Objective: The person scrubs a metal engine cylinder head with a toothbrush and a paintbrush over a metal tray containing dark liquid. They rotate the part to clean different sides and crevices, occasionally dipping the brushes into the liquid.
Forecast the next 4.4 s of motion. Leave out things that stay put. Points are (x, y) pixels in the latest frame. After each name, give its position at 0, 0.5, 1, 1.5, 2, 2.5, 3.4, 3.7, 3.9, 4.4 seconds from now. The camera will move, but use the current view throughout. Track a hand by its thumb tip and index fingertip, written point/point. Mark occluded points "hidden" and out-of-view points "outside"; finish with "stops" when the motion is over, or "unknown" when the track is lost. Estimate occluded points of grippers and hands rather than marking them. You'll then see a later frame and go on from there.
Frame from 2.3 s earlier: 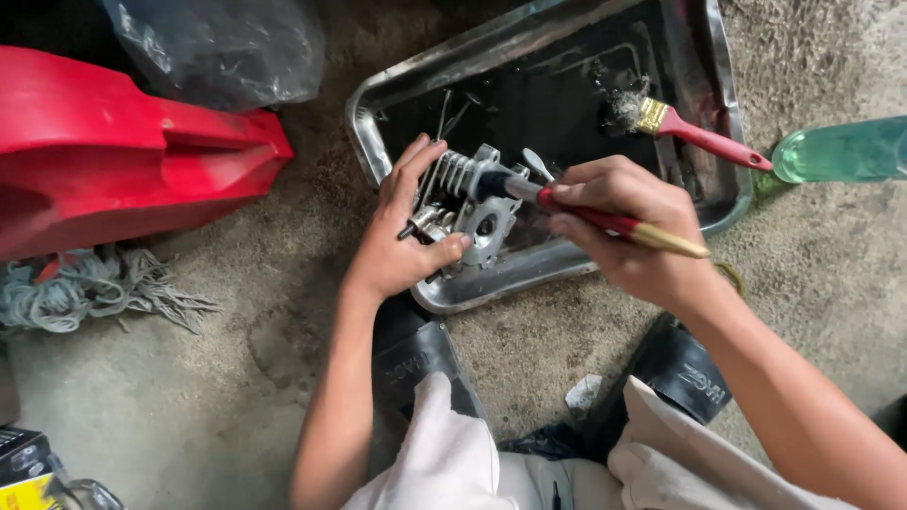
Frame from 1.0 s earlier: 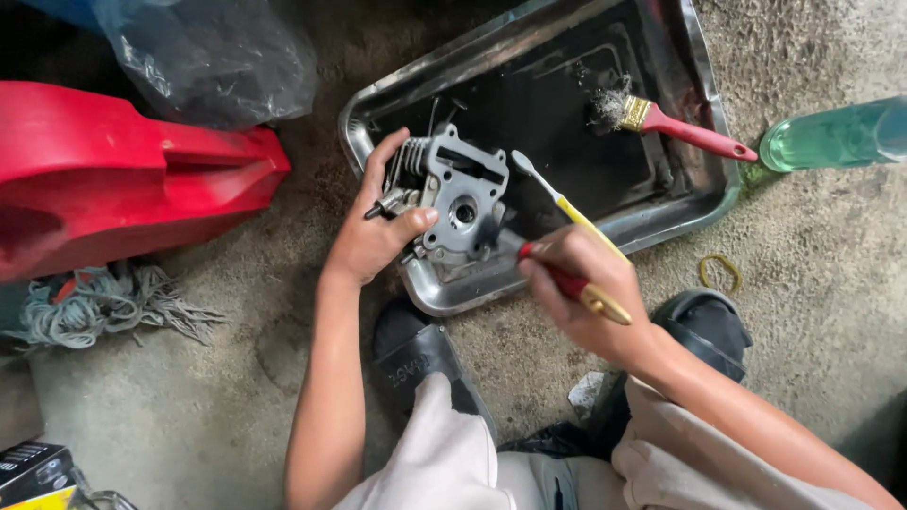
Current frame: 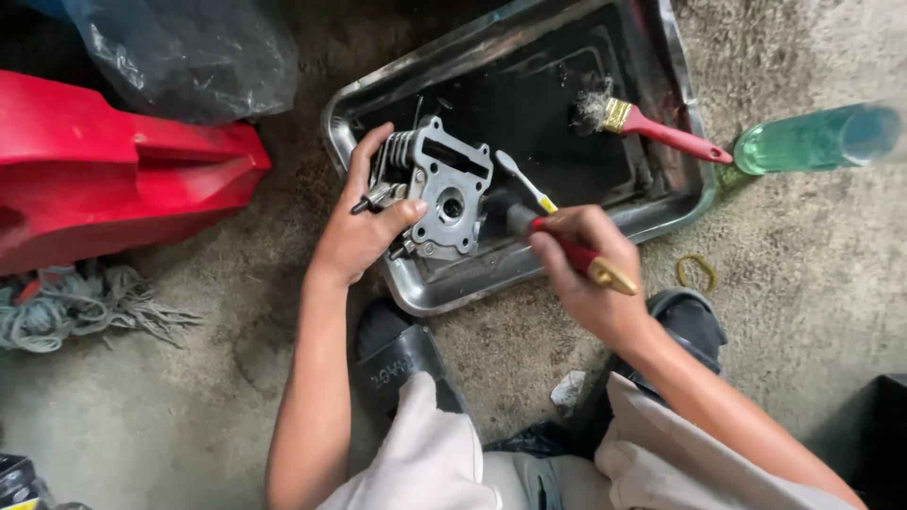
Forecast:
metal engine cylinder head: (437, 193) (432, 191) (435, 165) (428, 166) (418, 159) (417, 162) (422, 168) (420, 171) (417, 169) (398, 170)
red paintbrush with tan tip: (561, 245) (550, 263) (559, 250) (618, 244) (580, 214) (602, 220) (548, 223) (537, 244) (527, 241) (530, 240)
left hand: (429, 203)/(391, 123) (422, 192)/(377, 117) (429, 156)/(377, 101) (373, 151)/(385, 154) (362, 156)/(384, 163) (374, 173)/(366, 172) (378, 177)/(358, 174) (377, 179)/(368, 174) (374, 180)/(372, 176) (324, 182)/(366, 178)
right hand: (533, 236)/(544, 228) (516, 262)/(523, 248) (511, 244)/(508, 225) (563, 235)/(577, 217) (522, 202)/(542, 191) (534, 210)/(546, 205) (501, 223)/(507, 205) (490, 257)/(484, 232) (481, 253)/(474, 230) (481, 243)/(489, 214)

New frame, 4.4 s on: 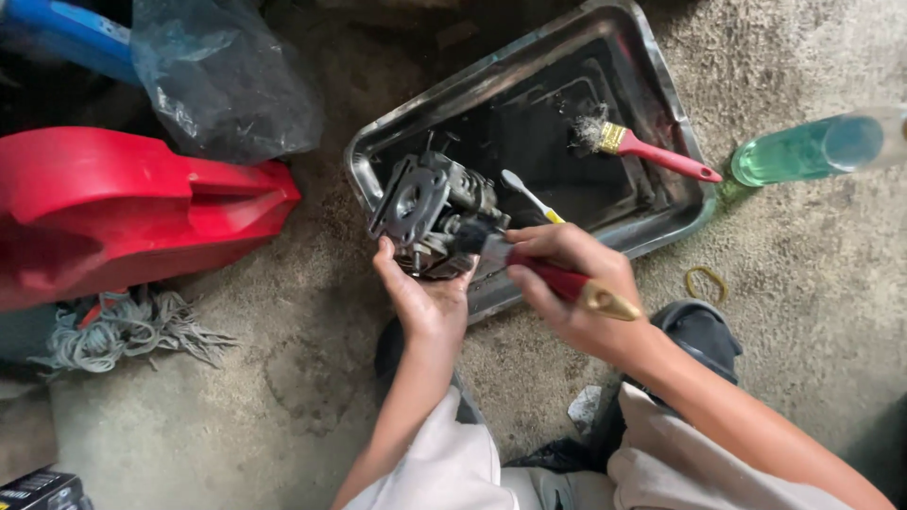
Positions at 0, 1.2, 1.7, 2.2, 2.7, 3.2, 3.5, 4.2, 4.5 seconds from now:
metal engine cylinder head: (432, 213) (449, 194) (463, 190) (460, 188) (456, 195) (454, 194) (457, 190) stops
red paintbrush with tan tip: (550, 272) (628, 212) (617, 236) stops
yellow and white toothbrush: (550, 214) (550, 214) (550, 214) (570, 239) (541, 231) (510, 225) (510, 197) (515, 185) (519, 166)
left hand: (371, 223)/(404, 219) (434, 225)/(416, 193) (500, 233)/(446, 164) (496, 248)/(442, 160) (502, 244)/(438, 170) (494, 254)/(438, 171) (501, 250)/(442, 163) (500, 246)/(447, 155) (495, 244)/(444, 161)
right hand: (507, 275)/(514, 250) (595, 215)/(600, 198) (586, 276)/(589, 260) (584, 285)/(584, 254) (536, 275)/(526, 233) (515, 279)/(505, 250) (522, 268)/(511, 240) (535, 265)/(525, 241) (526, 253)/(515, 227)

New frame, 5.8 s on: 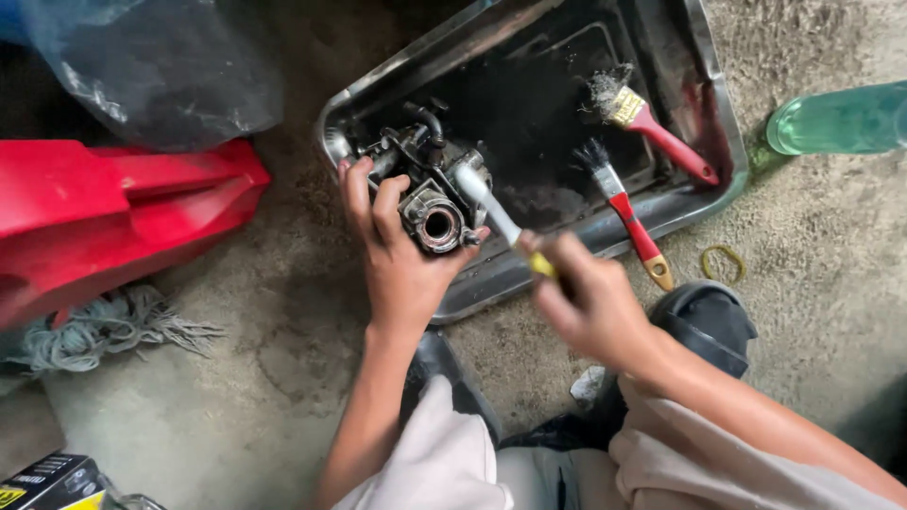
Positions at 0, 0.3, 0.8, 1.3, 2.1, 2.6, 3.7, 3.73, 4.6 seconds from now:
metal engine cylinder head: (429, 191) (430, 198) (427, 194) (421, 193) (430, 211) (424, 212) (410, 215) (411, 214) (447, 227)
yellow and white toothbrush: (519, 241) (522, 233) (501, 225) (508, 260) (492, 241) (525, 246) (524, 270) (526, 272) (521, 292)
left hand: (489, 235)/(404, 183) (492, 236)/(405, 193) (476, 231)/(398, 192) (472, 226)/(402, 193) (476, 234)/(421, 231) (479, 244)/(408, 221) (435, 253)/(352, 206) (437, 258)/(354, 209) (472, 278)/(409, 211)
right hand: (546, 283)/(524, 248) (546, 275)/(528, 240) (528, 261)/(506, 233) (518, 311)/(517, 276) (509, 287)/(496, 245) (538, 290)/(532, 251) (541, 307)/(528, 273) (546, 311)/(533, 277) (560, 327)/(527, 293)

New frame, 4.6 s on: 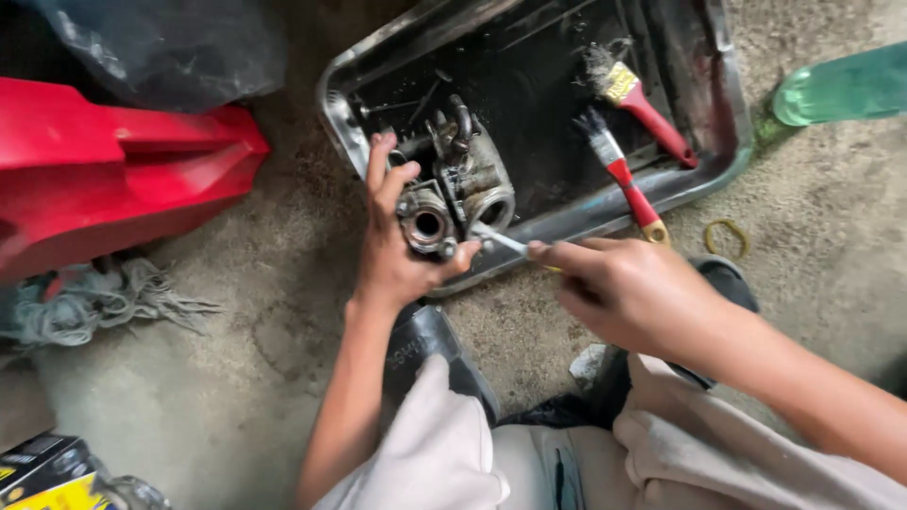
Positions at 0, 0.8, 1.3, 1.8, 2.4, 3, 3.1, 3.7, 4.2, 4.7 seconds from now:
metal engine cylinder head: (453, 187) (512, 153) (514, 148) (521, 147) (531, 141) (502, 138) (503, 139) (477, 144) (449, 233) (473, 246)
yellow and white toothbrush: (530, 252) (580, 218) (583, 190) (576, 184) (613, 199) (611, 280) (602, 286) (585, 281) (656, 245) (666, 274)
left hand: (479, 242)/(414, 168) (544, 199)/(496, 105) (540, 175)/(514, 54) (541, 187)/(522, 48) (553, 193)/(545, 61) (538, 176)/(474, 25) (528, 183)/(458, 29) (491, 162)/(421, 57) (388, 328)/(341, 75) (499, 388)/(359, 69)
right hand: (570, 289)/(536, 253) (608, 270)/(595, 206) (623, 234)/(620, 207) (630, 211)/(633, 202) (653, 227)/(621, 204) (633, 330)/(620, 281) (623, 332)/(609, 285) (602, 321)/(581, 291) (684, 297)/(644, 262) (717, 329)/(660, 278)

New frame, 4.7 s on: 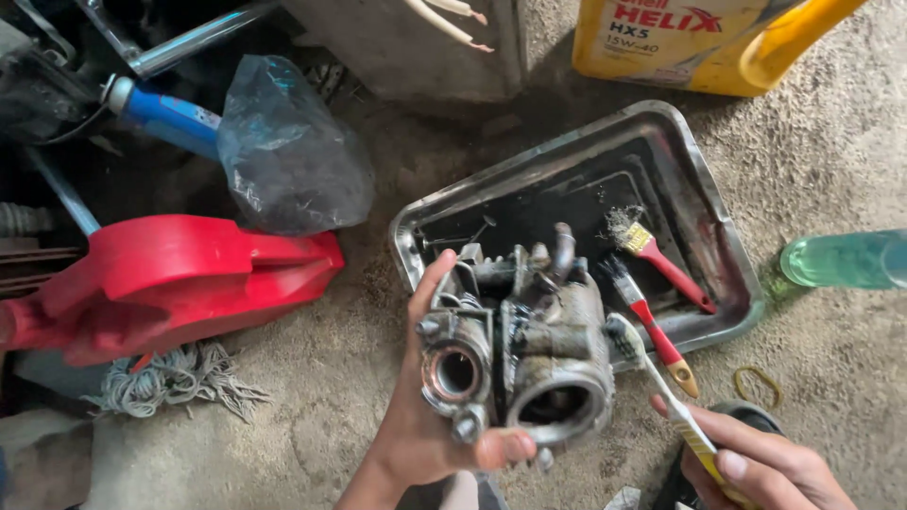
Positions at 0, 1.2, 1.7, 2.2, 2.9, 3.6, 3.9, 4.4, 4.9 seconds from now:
metal engine cylinder head: (513, 354) (502, 310) (531, 322) (529, 315) (514, 325) (543, 335) (523, 316) (544, 351) (548, 338)
yellow and white toothbrush: (673, 407) (690, 370) (611, 412) (606, 392) (595, 410) (621, 437) (603, 422) (647, 437) (646, 432)
left hand: (525, 445)/(454, 250) (508, 360)/(431, 264) (577, 392)/(455, 285) (569, 372)/(466, 270) (556, 397)/(457, 274) (575, 435)/(475, 278) (552, 400)/(451, 271) (553, 434)/(475, 288) (580, 410)/(482, 293)
right hand: (723, 464)/(668, 410) (710, 427)/(689, 359) (630, 431)/(589, 381) (636, 441)/(596, 386) (622, 442)/(576, 406) (641, 438)/(598, 394) (638, 455)/(593, 412) (699, 501)/(647, 464) (684, 462)/(634, 430)

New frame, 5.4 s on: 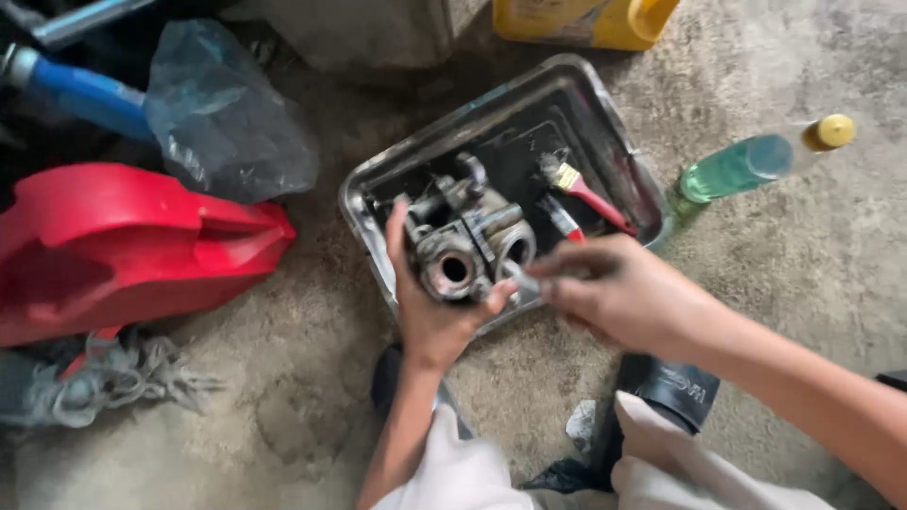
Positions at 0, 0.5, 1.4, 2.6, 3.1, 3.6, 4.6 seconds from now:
metal engine cylinder head: (468, 238) (444, 240) (463, 261) (459, 255) (456, 244) (459, 300) (493, 305)
yellow and white toothbrush: (536, 285) (573, 283) (549, 314) (498, 277) (501, 290) (640, 285) (627, 271)
left hand: (521, 288)/(407, 203) (416, 260)/(425, 234) (393, 271)/(461, 237) (420, 263)/(439, 242) (401, 242)/(434, 223) (405, 260)/(487, 228) (429, 265)/(506, 249)
right hand: (546, 290)/(531, 285) (622, 327)/(581, 304) (607, 378)/(557, 322) (506, 324)/(501, 283) (522, 333)/(500, 292) (706, 310)/(661, 278) (685, 269)/(664, 271)

